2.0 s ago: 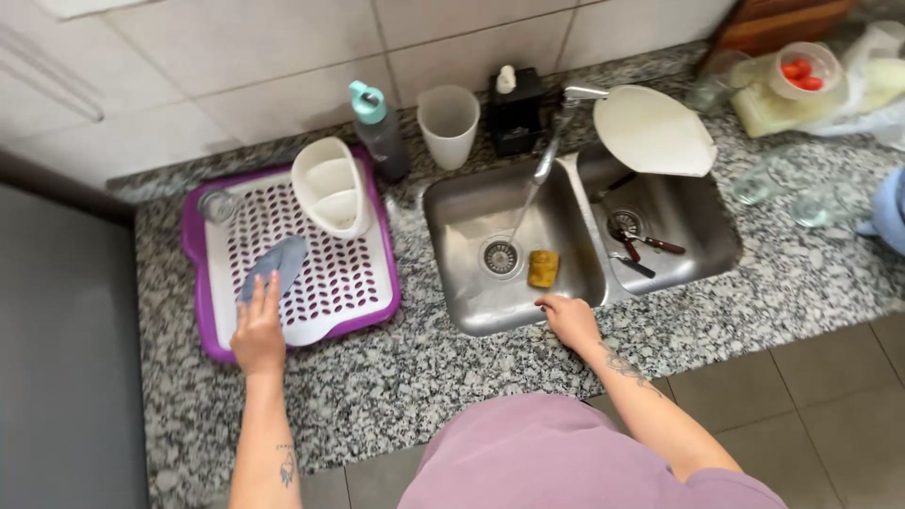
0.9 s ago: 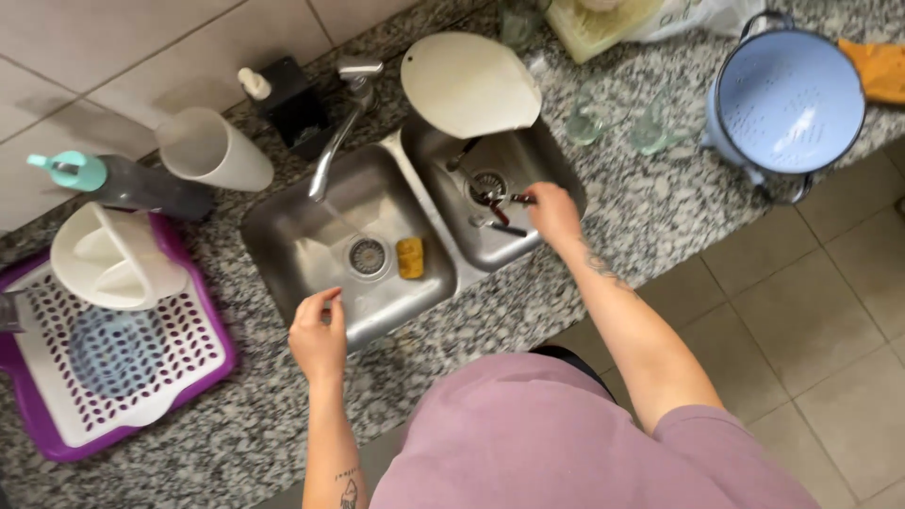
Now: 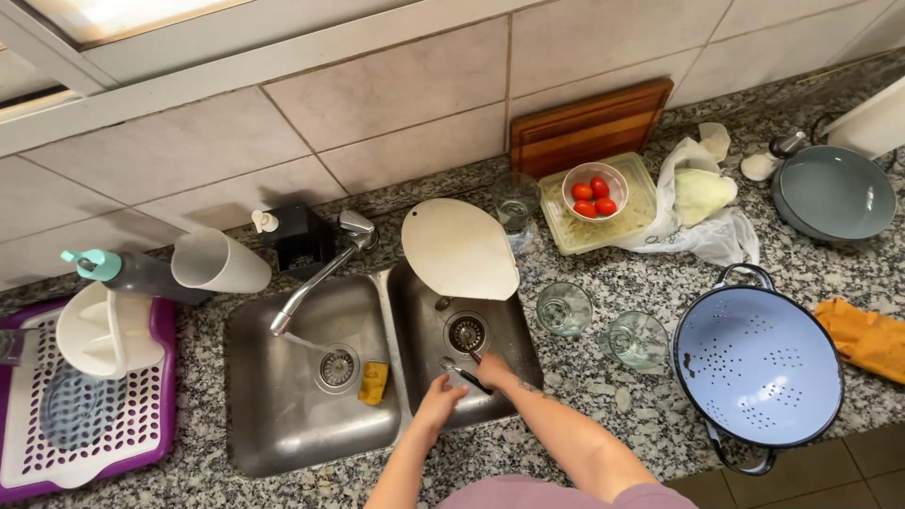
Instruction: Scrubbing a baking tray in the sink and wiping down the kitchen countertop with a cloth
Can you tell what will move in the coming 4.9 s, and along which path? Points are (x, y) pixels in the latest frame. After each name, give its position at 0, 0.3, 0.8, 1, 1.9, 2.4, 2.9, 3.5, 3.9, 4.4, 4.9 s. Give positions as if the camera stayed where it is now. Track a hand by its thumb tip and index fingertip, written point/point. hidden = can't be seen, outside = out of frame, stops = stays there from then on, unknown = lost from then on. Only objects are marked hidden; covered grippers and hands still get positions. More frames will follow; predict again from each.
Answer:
bunch of cutlery: (467, 372) (459, 378) (433, 372) (398, 370) (296, 403) (217, 415) (261, 388) (259, 391) (263, 393) (261, 384) (242, 395)
yellow sponge: (373, 383) (373, 383) (373, 383) (373, 383) (373, 383) (339, 371) (297, 355) (312, 354) (305, 356) (295, 358) (320, 339)
left hand: (465, 387)/(453, 378) (461, 369)/(457, 374) (439, 358)/(440, 370) (410, 364)/(412, 371) (313, 402)/(312, 403) (223, 409)/(233, 400) (271, 384)/(267, 380) (264, 398)/(275, 397) (277, 395)/(277, 415) (270, 386)/(265, 394) (249, 393)/(259, 392)
right hand: (476, 364)/(480, 363) (466, 389)/(466, 385) (471, 341)/(463, 339) (462, 315)/(463, 303) (313, 383)/(319, 382) (369, 396)/(373, 380) (298, 316)/(284, 336) (316, 322)/(307, 338) (294, 323)/(313, 345) (294, 342)/(293, 344) (321, 315)/(315, 326)

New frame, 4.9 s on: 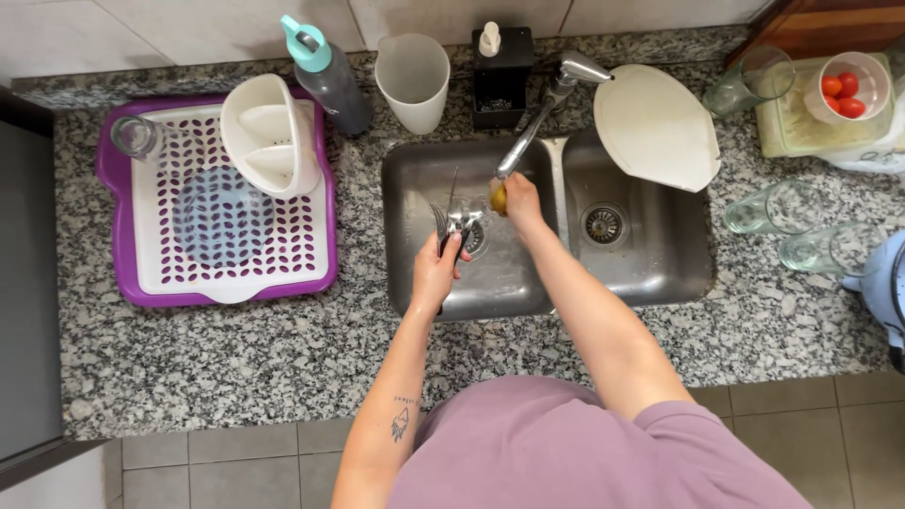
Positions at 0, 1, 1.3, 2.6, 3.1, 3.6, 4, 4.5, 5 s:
bunch of cutlery: (448, 238) (453, 238) (460, 216) (466, 227) (464, 212) (458, 242) (468, 229) (473, 207) (500, 225)
left hand: (458, 236)/(463, 238) (481, 245)/(465, 245) (472, 222)/(466, 223) (469, 209)/(470, 228) (480, 219)/(472, 211) (467, 259)/(461, 255) (476, 225)/(474, 230) (482, 188)/(498, 204) (493, 171)/(498, 169)
right hand: (505, 171)/(494, 182) (509, 168)/(509, 171) (489, 174)/(485, 191) (468, 204)/(475, 206) (498, 171)/(488, 175) (470, 156)/(490, 171) (470, 188)/(467, 195) (461, 179)/(461, 191) (491, 210)/(492, 220)

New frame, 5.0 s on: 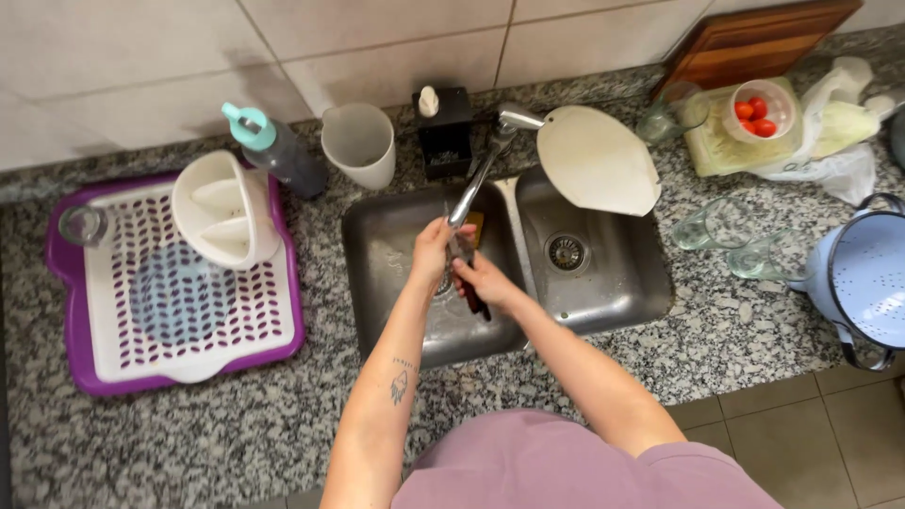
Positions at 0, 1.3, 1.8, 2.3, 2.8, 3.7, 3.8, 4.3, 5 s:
bunch of cutlery: (462, 269) (422, 228) (131, 188) (236, 208) stops
left hand: (448, 219)/(454, 216) (428, 212)/(408, 209) (165, 182)/(158, 177) (215, 193)/(163, 174) (184, 237)/(155, 202) (426, 351)/(431, 341) (420, 351)/(425, 340) (421, 337)/(428, 326) (442, 321)/(448, 309)
right hand: (451, 257)/(454, 266) (442, 266)/(445, 244) (444, 305)/(444, 294) (466, 310)/(465, 303) (483, 329)/(480, 323) (562, 180)/(575, 126) (556, 164)/(559, 105) (560, 160)/(529, 110) (538, 246)/(539, 244)

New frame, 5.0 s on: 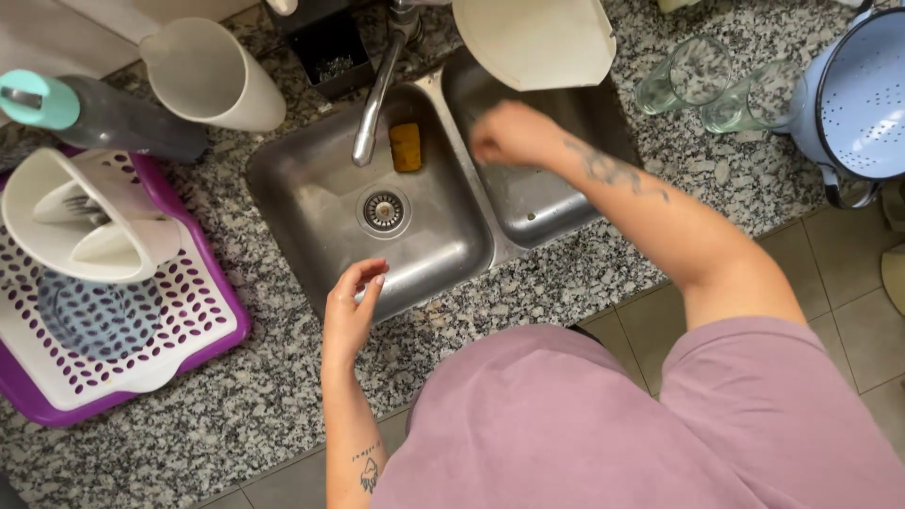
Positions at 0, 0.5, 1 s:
left hand: (381, 278)/(385, 262) (406, 273)/(410, 260) (407, 271)/(412, 257)
right hand: (478, 156)/(480, 153) (517, 159)/(526, 156) (523, 163)/(526, 162)

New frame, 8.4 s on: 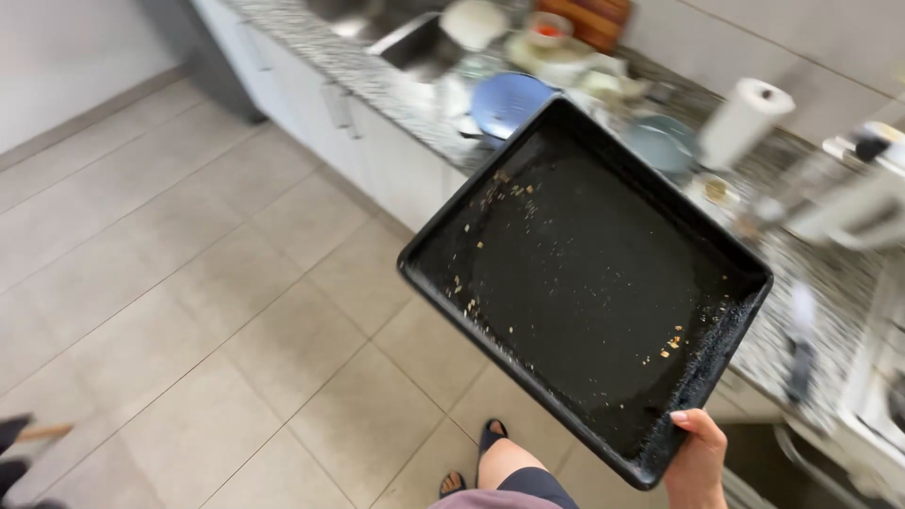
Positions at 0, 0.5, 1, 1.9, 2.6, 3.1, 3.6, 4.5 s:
yellow sponge: hidden hidden (407, 29) (407, 29) (401, 30) hidden hidden outside
black baking tray: (585, 283) (319, 202) (207, 57) outside outside outside outside outside
right hand: (675, 415)/(668, 393) (436, 191)/(433, 187) (316, 39)/(319, 45) outside/(365, 10) (400, 29)/(412, 27) (392, 46)/(396, 48) outside outside

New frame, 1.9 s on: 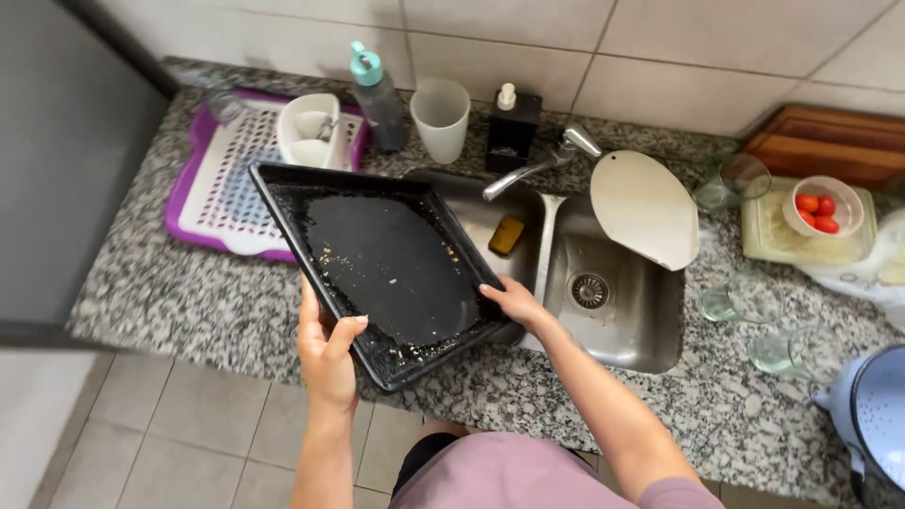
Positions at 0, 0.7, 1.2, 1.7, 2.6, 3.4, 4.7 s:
yellow sponge: (506, 235) (496, 237) hidden hidden (534, 128) (498, 139) (500, 227)
black baking tray: (385, 269) (390, 239) (394, 243) (412, 246) stops
steel wool scourer: hidden (505, 154) (505, 154) (505, 154) (512, 131) (501, 131) (488, 228)
left hand: (361, 318)/(310, 263) (375, 276)/(344, 241) (361, 265)/(322, 238) (464, 155)/(472, 143) (510, 111)/(506, 112) (488, 90)/(499, 98) (519, 145)/(523, 93)
right hand: (482, 286)/(485, 283) (493, 237)/(503, 220) (499, 268)/(501, 265) (501, 288)/(497, 288) (538, 121)/(553, 112) (510, 122)/(521, 128) (502, 213)/(502, 208)

